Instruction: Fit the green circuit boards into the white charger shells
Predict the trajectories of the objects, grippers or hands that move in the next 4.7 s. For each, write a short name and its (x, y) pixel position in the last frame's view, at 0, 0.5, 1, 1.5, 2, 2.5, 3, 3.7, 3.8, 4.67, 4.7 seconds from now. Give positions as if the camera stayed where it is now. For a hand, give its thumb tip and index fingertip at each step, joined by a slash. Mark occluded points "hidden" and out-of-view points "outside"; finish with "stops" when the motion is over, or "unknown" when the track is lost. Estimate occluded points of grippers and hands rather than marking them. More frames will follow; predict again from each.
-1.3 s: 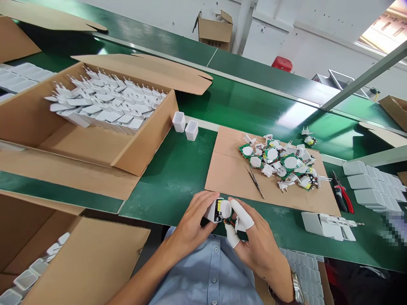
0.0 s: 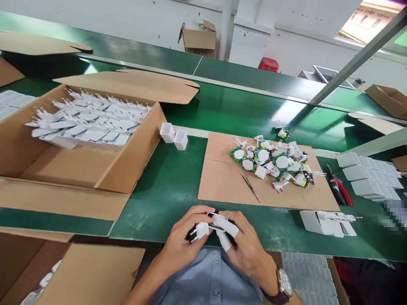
white charger shell: (198, 231) (210, 222) (222, 230) (220, 229) (215, 212) (210, 211) (220, 225) (214, 219) (209, 215) (204, 212) (204, 212)
metal tweezers: (250, 186) (250, 186) (250, 186) (250, 186) (250, 186) (250, 186) (250, 186) (250, 186) (250, 186) (254, 212) (250, 213)
left hand: (207, 227)/(213, 223) (214, 230)/(211, 206) (227, 237)/(220, 211) (222, 232)/(218, 211) (219, 235)/(202, 196) (217, 228)/(205, 196) (226, 238)/(221, 201) (220, 234)/(212, 198) (214, 228)/(207, 196) (211, 221)/(206, 194) (211, 221)/(206, 194)
right hand: (226, 231)/(214, 217) (226, 228)/(218, 218) (229, 225)/(222, 217) (228, 222)/(221, 214) (233, 228)/(223, 219) (233, 232)/(222, 222) (229, 223)/(226, 215) (228, 212)/(223, 207) (241, 199)/(235, 192) (246, 215)/(239, 202) (243, 218)/(237, 207)

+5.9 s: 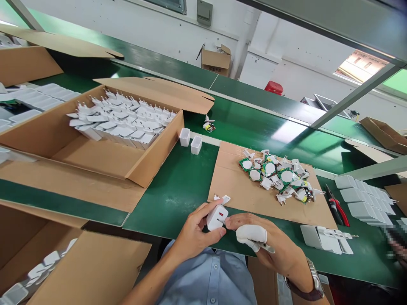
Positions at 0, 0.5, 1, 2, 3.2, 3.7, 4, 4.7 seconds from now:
white charger shell: (217, 218) (218, 219) (217, 222) hidden (234, 226) (230, 220) (237, 235) (231, 230)
metal tweezers: (249, 236) (249, 241) (249, 229) (265, 218) (265, 213) stops
right hand: (247, 236)/(229, 234) (247, 237)/(225, 240) (243, 230)/(229, 238) (252, 220)/(248, 214) unknown

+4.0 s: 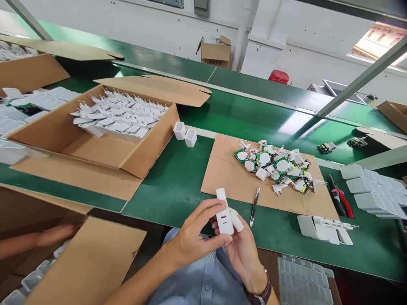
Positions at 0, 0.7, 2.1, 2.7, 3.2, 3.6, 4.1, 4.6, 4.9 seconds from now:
white charger shell: (225, 221) (218, 217) (218, 210) (219, 208) (218, 212) (288, 230) (305, 227) (228, 199) (166, 196)
row of white assembled chargers: (324, 230) (324, 230) (324, 230) (324, 230) (324, 230) (324, 230) (329, 233) (255, 213) (191, 206)
left hand: (228, 236)/(226, 207) (223, 233)/(219, 202) (215, 204)/(217, 199) (215, 202)/(213, 200) (216, 218)/(221, 213) (290, 237)/(288, 231) (302, 239)/(302, 229) (231, 216)/(230, 199) (168, 205)/(167, 199)
right hand: (230, 215)/(223, 210) (226, 212)/(220, 210) (221, 219)/(223, 202) (221, 217)/(226, 200) (226, 228)/(228, 207) (360, 262)/(382, 251) (326, 242)/(328, 222) (258, 221)/(270, 202) (200, 213)/(207, 192)

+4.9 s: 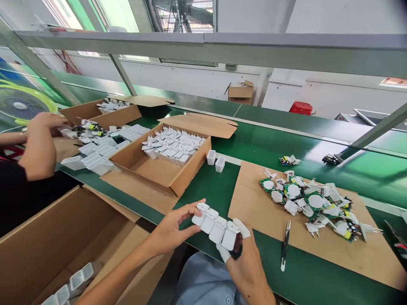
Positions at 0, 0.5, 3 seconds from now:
row of white assembled chargers: (220, 231) (213, 226) (150, 154)
left hand: (201, 227)/(200, 220) (200, 238)/(199, 217) (162, 149)/(148, 135)
right hand: (227, 241)/(234, 220) (216, 238)/(223, 214) (237, 246)/(245, 223)

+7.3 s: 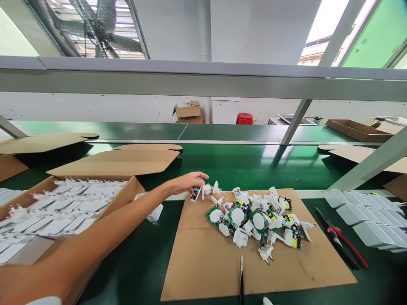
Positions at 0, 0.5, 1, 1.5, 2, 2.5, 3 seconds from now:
green circuit board with white plug cap: (196, 193) (206, 225) (206, 225) (206, 225) (204, 224) (200, 246) (194, 277)
green circuit board with white plug cap: (211, 188) (207, 190) (218, 178) (216, 212) hidden hidden hidden
left hand: (204, 187)/(208, 180) (210, 197)/(210, 188) (219, 174)/(215, 185) (216, 205)/(212, 206) (211, 238)/(208, 208) (189, 219)/(198, 194) (189, 269)/(195, 235)

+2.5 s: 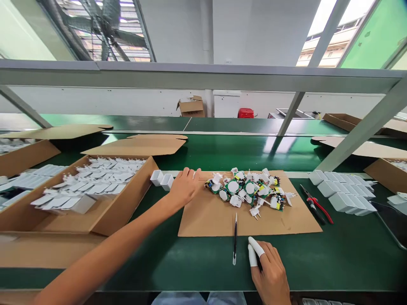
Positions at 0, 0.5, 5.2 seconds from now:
green circuit board with white plug cap: (206, 204) (202, 221) hidden
left hand: (197, 188)/(204, 170) (198, 217)/(202, 196) unknown
right hand: (260, 254)/(250, 244) (249, 259)/(245, 249) unknown

